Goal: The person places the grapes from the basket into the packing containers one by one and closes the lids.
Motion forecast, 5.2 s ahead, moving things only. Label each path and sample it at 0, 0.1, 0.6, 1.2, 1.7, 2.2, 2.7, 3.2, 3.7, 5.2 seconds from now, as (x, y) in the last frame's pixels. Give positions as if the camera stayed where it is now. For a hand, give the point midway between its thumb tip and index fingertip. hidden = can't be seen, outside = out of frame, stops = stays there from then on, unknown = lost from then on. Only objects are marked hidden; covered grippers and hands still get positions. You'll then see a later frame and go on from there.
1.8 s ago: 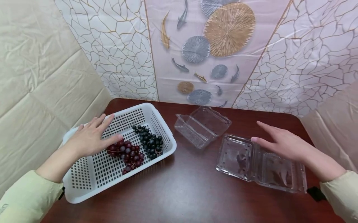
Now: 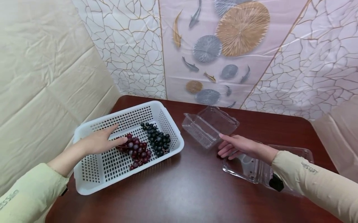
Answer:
bunch of red grapes: (136, 151) (136, 151) (136, 151) (136, 151) (136, 151) (137, 148) (138, 147) (141, 147) (142, 148) (145, 147)
small clear plastic clamshell container: (209, 128) (209, 128) (209, 128) (204, 131) (203, 134) (203, 136) stops
left hand: (126, 131) (124, 131) (120, 135) (122, 139) (124, 137) (130, 131) (134, 128) (141, 131) (146, 130) (150, 127)

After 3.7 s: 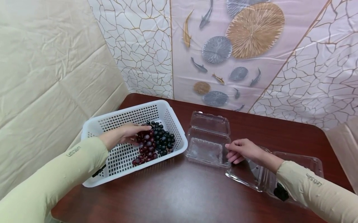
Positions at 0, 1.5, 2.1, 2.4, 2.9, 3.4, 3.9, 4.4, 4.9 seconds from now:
bunch of red grapes: (146, 146) (149, 145) (147, 138) (145, 129) (159, 116) (182, 112) (200, 114) (210, 119) (209, 130)
left hand: (152, 128) (155, 126) (151, 118) (150, 109) (165, 95) (190, 91) (210, 95) (223, 101) (226, 115)

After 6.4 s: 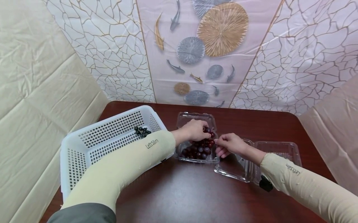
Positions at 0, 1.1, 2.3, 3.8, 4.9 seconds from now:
bunch of red grapes: (201, 147) (199, 151) (198, 147) (194, 141) (194, 141)
left hand: (212, 132) (208, 138) (208, 131) (201, 122) (190, 112)

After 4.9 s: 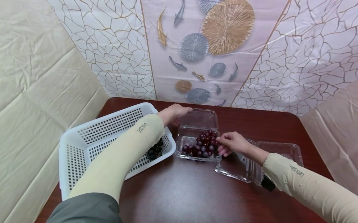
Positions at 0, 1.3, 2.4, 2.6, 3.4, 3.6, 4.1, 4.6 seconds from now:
left hand: (192, 110) (199, 112) (198, 134) (199, 135) (201, 141) stops
right hand: (221, 142) (221, 140) (224, 132) (227, 131) (225, 148) (223, 150) (221, 151) (225, 148)

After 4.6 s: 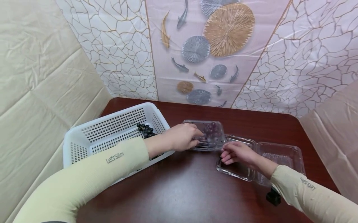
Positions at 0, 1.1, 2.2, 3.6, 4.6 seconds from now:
small clear plastic clamshell container: (204, 135) (203, 135) (203, 135) (196, 131) (196, 131)
left hand: (204, 139) (197, 153) (192, 146) (206, 148) (200, 121)
right hand: (226, 148) (227, 147) (226, 147) (216, 145) (263, 146)

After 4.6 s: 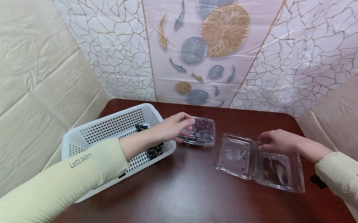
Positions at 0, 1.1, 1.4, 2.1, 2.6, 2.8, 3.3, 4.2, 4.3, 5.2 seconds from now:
bunch of black grapes: (154, 149) (154, 149) (154, 149) (154, 149) (154, 149) (154, 149) (152, 139) (152, 139) (150, 139) (149, 130)
clear plastic clamshell container with vented lid: (257, 162) (258, 168) (259, 167) (253, 153) (249, 147) (249, 147) (246, 145) stops
left hand: (198, 121) (158, 113) (149, 111) (142, 122) (146, 127) (148, 130) (152, 129) (154, 135) (153, 134) (151, 125)
right hand: (260, 144) (278, 153) (279, 158) (275, 157) (270, 154) (269, 153) (267, 151) stops

